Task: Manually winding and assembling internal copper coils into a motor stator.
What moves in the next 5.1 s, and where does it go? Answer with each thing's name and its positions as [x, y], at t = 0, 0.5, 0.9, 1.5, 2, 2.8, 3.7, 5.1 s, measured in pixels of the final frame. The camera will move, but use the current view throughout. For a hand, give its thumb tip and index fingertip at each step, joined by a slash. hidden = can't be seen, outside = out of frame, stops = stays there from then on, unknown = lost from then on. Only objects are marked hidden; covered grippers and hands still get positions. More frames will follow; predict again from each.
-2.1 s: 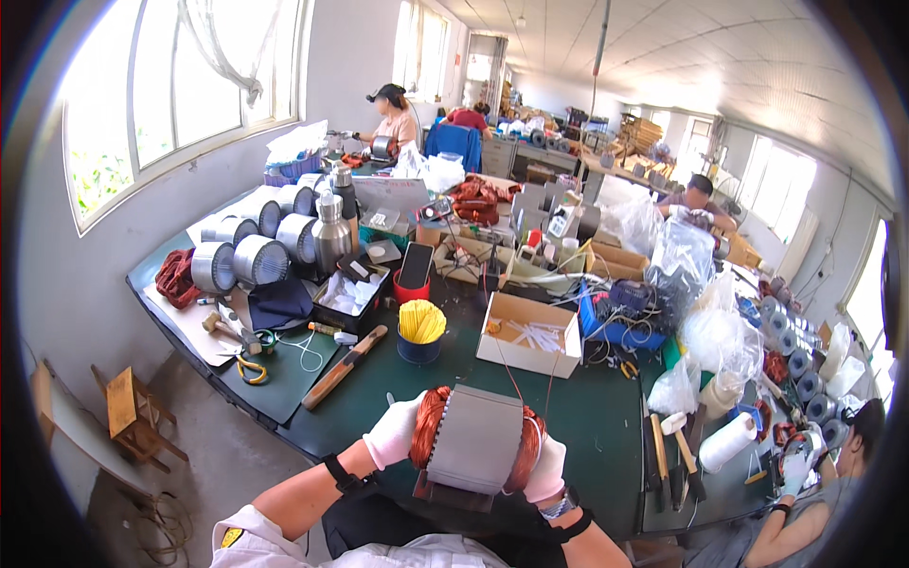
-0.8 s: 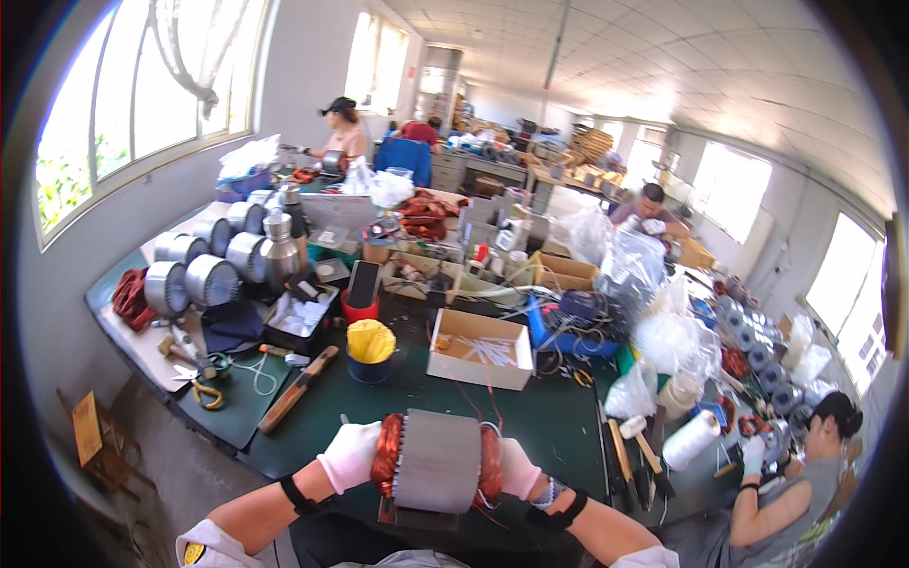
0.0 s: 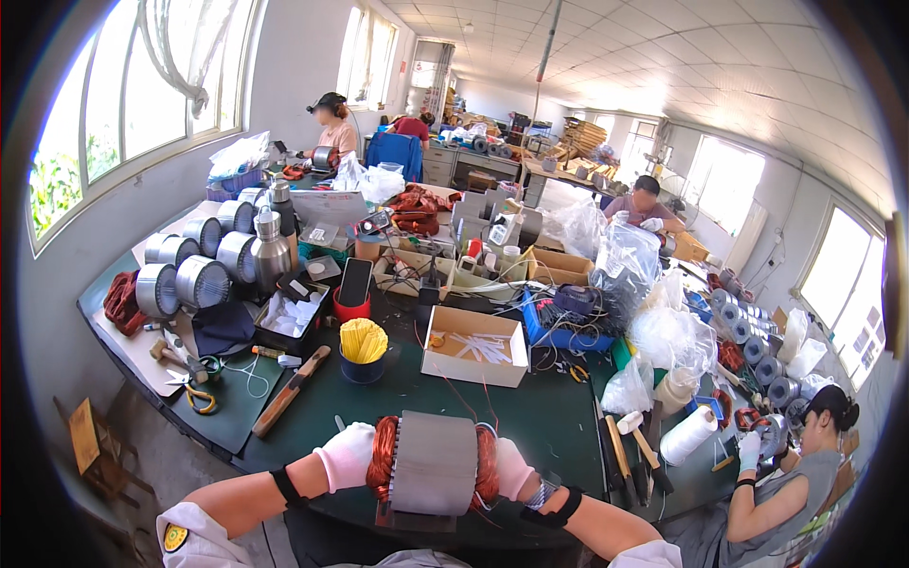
motor stator with copper windings: [433, 463] [437, 463] [436, 463] [437, 463] [442, 462] [444, 463] [442, 471] [461, 463]
left hand: [385, 467]/[388, 455] [388, 465]/[386, 448] [390, 453]/[385, 445] [374, 433]/[376, 438] [378, 440]/[383, 432] [367, 460]/[370, 449] [360, 479]/[363, 473] [372, 483]/[371, 469]
right hand: [466, 466]/[466, 461] [469, 464]/[468, 459] [468, 464]/[468, 459] [468, 467]/[467, 461] [471, 465]/[468, 457] [472, 471]/[467, 455] [471, 480]/[466, 462] [517, 442]/[492, 444]

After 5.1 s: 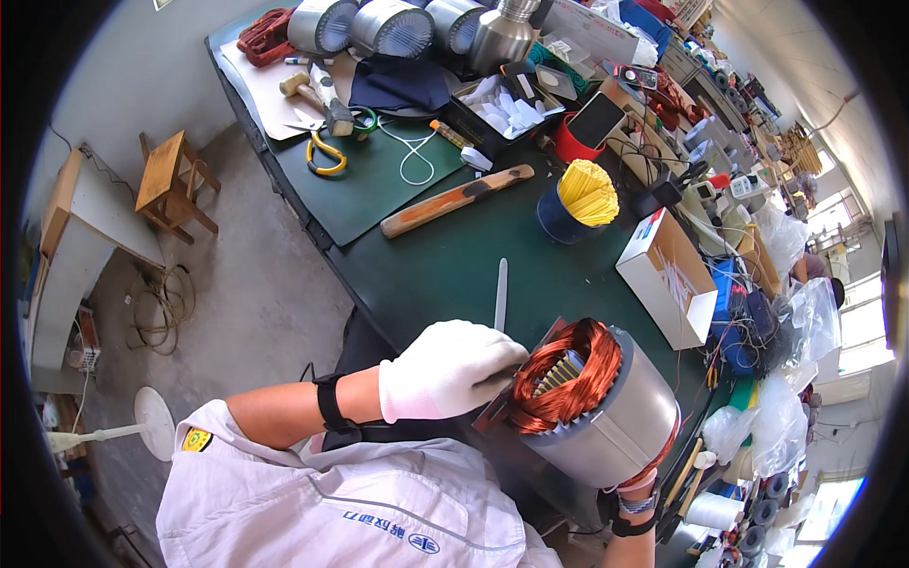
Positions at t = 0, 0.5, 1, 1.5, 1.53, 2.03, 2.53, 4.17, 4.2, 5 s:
motor stator with copper windings: [596, 403] [599, 405] [595, 407] [596, 407] [596, 408] [591, 407] [582, 401] [551, 380] stops
left hand: [504, 378]/[517, 362] [513, 367]/[520, 356] [503, 382]/[515, 369] [509, 375]/[512, 366] [508, 375]/[511, 366] [505, 377]/[516, 365] [494, 370]/[497, 367] [638, 198]/[634, 195] [649, 201]/[643, 198] [663, 176]/[667, 176]
right hand: [641, 408]/[620, 391] [643, 408]/[622, 391] [640, 417]/[619, 400] [641, 424]/[620, 406] [642, 424]/[621, 406] [627, 412]/[617, 392] [604, 409]/[598, 392] [577, 409]/[581, 408] stops

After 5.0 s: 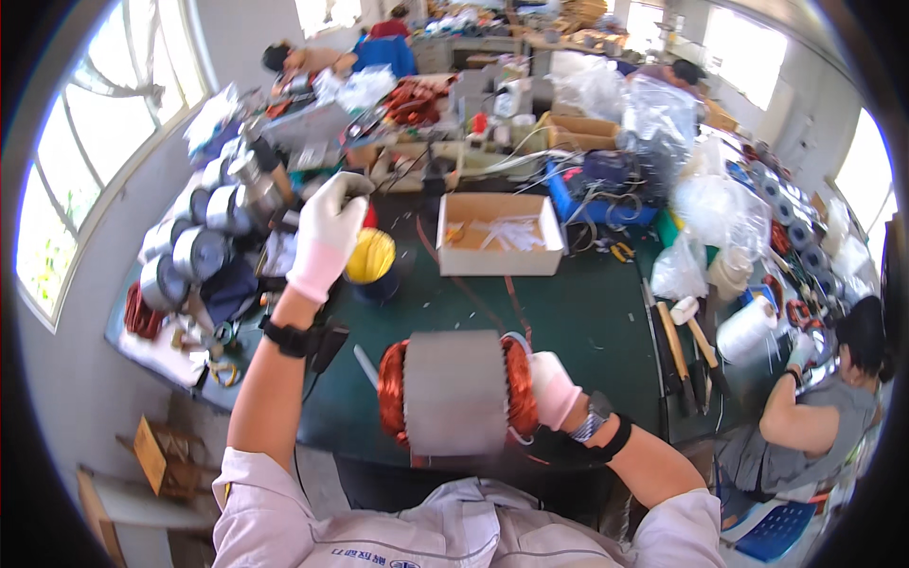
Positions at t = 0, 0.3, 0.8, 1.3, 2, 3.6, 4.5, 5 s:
motor stator with copper windings: [456, 393] [477, 389] [484, 387] [454, 393] [477, 392] [497, 385] [439, 384] [452, 375]
left hand: [369, 208]/[377, 202] [404, 389]/[401, 377] [408, 387]/[406, 382] [408, 397]/[414, 370] [412, 399]/[416, 372] [425, 388]/[417, 385] [374, 350]/[385, 336] [381, 339]/[405, 338]
right hand: [509, 389]/[506, 383] [517, 370]/[507, 357] [531, 357]/[511, 354] [515, 394]/[509, 384] [515, 396]/[503, 382] [560, 425]/[544, 421] [556, 388]/[554, 362] [663, 347]/[670, 341]

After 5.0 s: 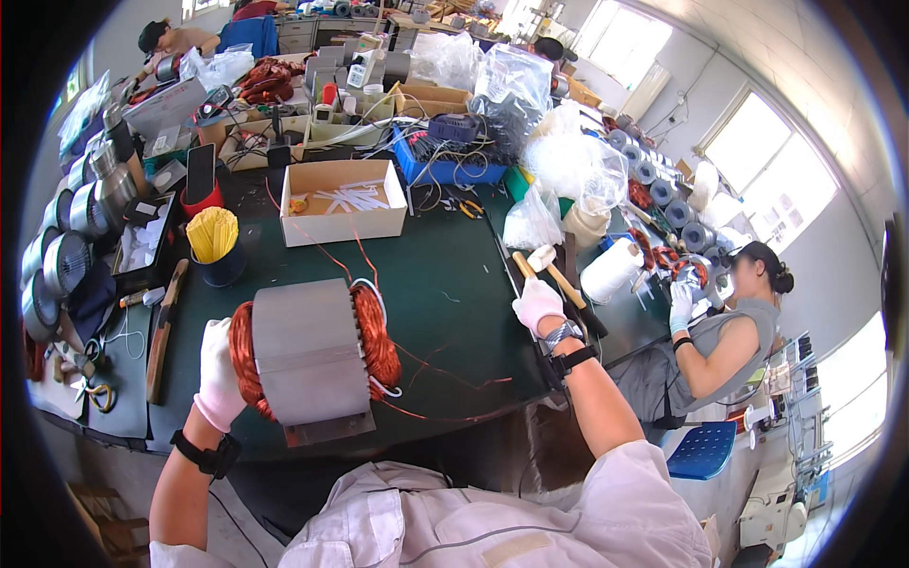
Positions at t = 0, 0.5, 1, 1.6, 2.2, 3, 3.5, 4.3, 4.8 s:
motor stator with copper windings: [311, 351] [332, 348] [324, 346] [317, 348] [313, 349] [313, 352] [316, 348] stops
black-handled pointed blade tool: [523, 295] [534, 332] [432, 309] [461, 300] [436, 306] [464, 305] [484, 290] [481, 296] [505, 311]
left hand: [234, 323]/[258, 319] [285, 349]/[276, 349] [293, 349]/[295, 339] [294, 350]/[294, 341] [291, 341]/[279, 322] [290, 343]/[278, 321] [291, 346]/[292, 325] [297, 344]/[297, 326] [294, 339]/[300, 322]
right hand: [525, 296]/[532, 290] [540, 348]/[535, 326] [484, 353]/[470, 336] [536, 332]/[527, 319] [487, 354]/[471, 334] [515, 352]/[510, 344] [566, 346]/[560, 335] [529, 374]/[539, 325] [518, 360]/[521, 316]

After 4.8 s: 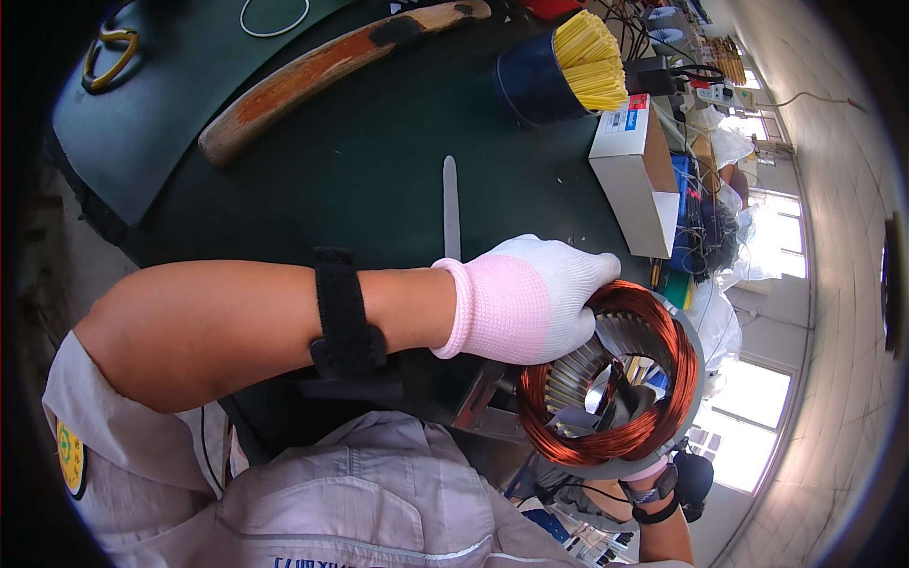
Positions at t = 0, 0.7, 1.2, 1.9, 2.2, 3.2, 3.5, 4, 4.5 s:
motor stator with copper windings: [611, 376] [611, 376] [610, 374] [602, 374] [607, 377] [613, 375] [609, 378] [515, 350] [483, 372]
black-handled pointed blade tool: [619, 381] [622, 387] [624, 380] [601, 372] [620, 382] [628, 382] [629, 390] [584, 357] [597, 345]
left hand: [578, 313]/[585, 290] [578, 315]/[580, 290] [575, 312]/[575, 288] [570, 307]/[580, 284] [572, 314]/[575, 289] [580, 315]/[582, 288] [575, 313]/[580, 288] [506, 293]/[518, 242] [409, 281]/[414, 224]
right hand: [610, 434]/[628, 400] [606, 429]/[623, 395] [610, 429]/[625, 396] [592, 415]/[603, 388] [595, 406]/[604, 378] [610, 396]/[617, 372] [617, 394]/[623, 371] [603, 383]/[628, 354] [577, 343]/[585, 328]

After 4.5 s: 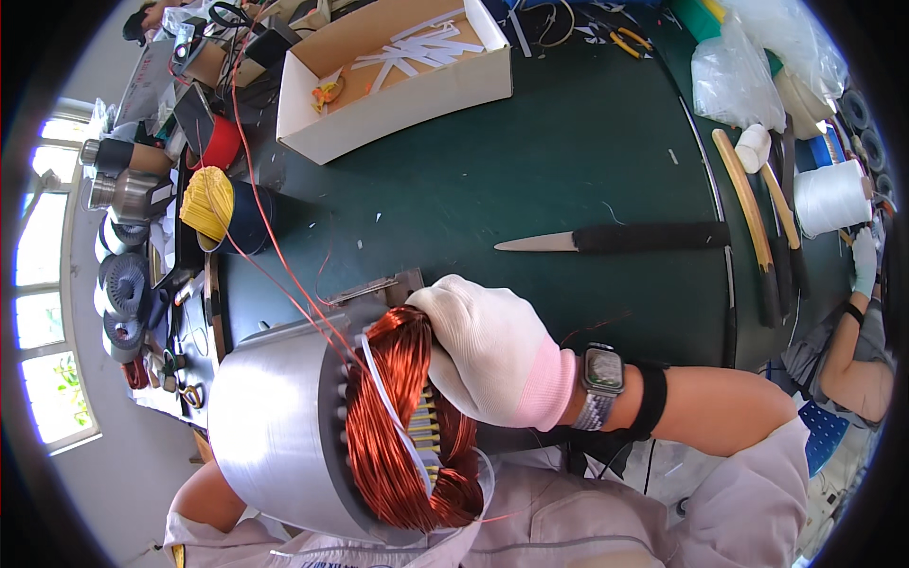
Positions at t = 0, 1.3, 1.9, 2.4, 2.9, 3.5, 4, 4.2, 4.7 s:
motor stator with copper windings: [341, 423] [342, 334] [334, 359] [331, 367] [325, 384] [323, 418] [326, 448] [317, 451] [316, 404]
long thin metal slot tool: [785, 263] [785, 263] [785, 263] [779, 281] [557, 371] [501, 350] [437, 360] [433, 369] [412, 379]
left hand: [317, 381]/[321, 335] [242, 375]/[253, 328] [266, 353]/[273, 306] [189, 412]/[186, 369] [201, 404]/[196, 365] [241, 401]/[235, 371] [255, 414]/[249, 389] [263, 420]/[255, 395] [283, 407]/[275, 380]
right hand: [413, 345]/[421, 317] [539, 339]/[516, 293] [776, 270]/[776, 262] [781, 313]/[788, 304] [624, 383]/[589, 359] [591, 378]/[555, 342] [465, 382]/[495, 349] [446, 394]/[479, 349] [461, 396]/[458, 371]

